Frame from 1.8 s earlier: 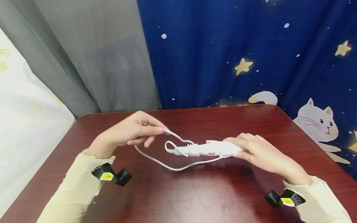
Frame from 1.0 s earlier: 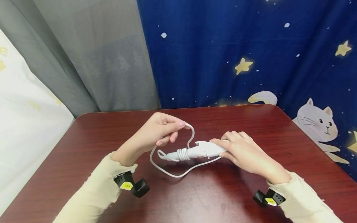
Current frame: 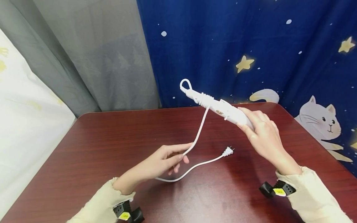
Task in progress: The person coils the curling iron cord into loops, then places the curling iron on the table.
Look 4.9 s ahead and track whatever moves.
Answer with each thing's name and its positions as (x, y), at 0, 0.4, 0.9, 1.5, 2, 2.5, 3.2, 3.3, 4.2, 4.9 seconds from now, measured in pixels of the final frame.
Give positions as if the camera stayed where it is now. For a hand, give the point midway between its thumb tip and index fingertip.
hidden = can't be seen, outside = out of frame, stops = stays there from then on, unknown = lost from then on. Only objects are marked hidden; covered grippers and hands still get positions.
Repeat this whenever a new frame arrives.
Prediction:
white curling iron with cord: (220, 108) (221, 108) (223, 107) (214, 123) (210, 135) (204, 164) (209, 160) (209, 158) (209, 124) (222, 96)
left hand: (186, 149) (181, 146) (178, 139) (179, 132) (173, 126) (171, 109) (170, 118) (169, 121) (188, 143) (179, 141)
right hand: (236, 116) (238, 116) (242, 118) (235, 129) (234, 137) (223, 159) (222, 157) (223, 154) (225, 127) (239, 105)

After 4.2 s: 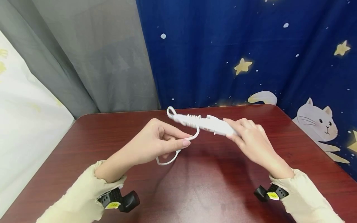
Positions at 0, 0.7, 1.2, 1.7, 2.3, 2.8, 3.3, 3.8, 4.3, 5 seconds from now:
white curling iron with cord: (208, 125) (221, 97) (207, 107) (201, 138) (198, 165) (201, 171) (196, 156) (194, 142) (194, 137) (194, 144)
left hand: (187, 144) (178, 142) (182, 144) unknown
right hand: (223, 128) (238, 106) (225, 113) (222, 138) (217, 159) (216, 163) (210, 152) (208, 141) (209, 137) (208, 141)

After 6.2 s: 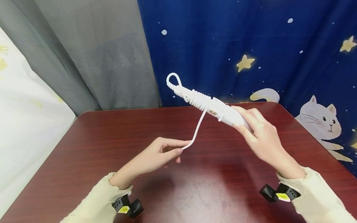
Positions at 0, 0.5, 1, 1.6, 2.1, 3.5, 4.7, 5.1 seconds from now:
white curling iron with cord: (213, 107) (207, 128) (205, 142) (201, 155) (196, 165) (209, 111) (206, 127) (199, 140)
left hand: (184, 147) (179, 139) (169, 138) (166, 136) (166, 117) (178, 137) (178, 141) (170, 138)
right hand: (231, 116) (228, 133) (223, 144) (222, 153) (212, 161) (226, 121) (226, 135) (220, 144)

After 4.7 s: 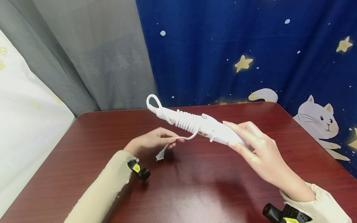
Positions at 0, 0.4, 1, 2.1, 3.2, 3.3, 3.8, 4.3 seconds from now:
white curling iron with cord: (204, 126) (197, 140) (195, 158) (197, 160) (209, 121) (206, 126) (198, 160) (197, 169)
left hand: (177, 141) (169, 138) (173, 135) (182, 144) (187, 166) (184, 164) (180, 153) (179, 155)
right hand: (224, 134) (218, 143) (213, 157) (212, 157) (229, 127) (227, 131) (220, 155) (214, 164)

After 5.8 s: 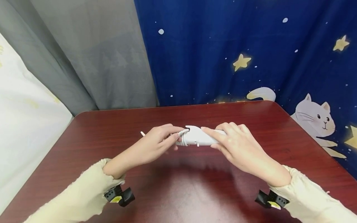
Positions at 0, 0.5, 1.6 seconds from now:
white curling iron with cord: (190, 137) (187, 134) (185, 148)
left hand: (180, 135) (179, 139) (178, 148)
right hand: (204, 139) (199, 136) (194, 148)

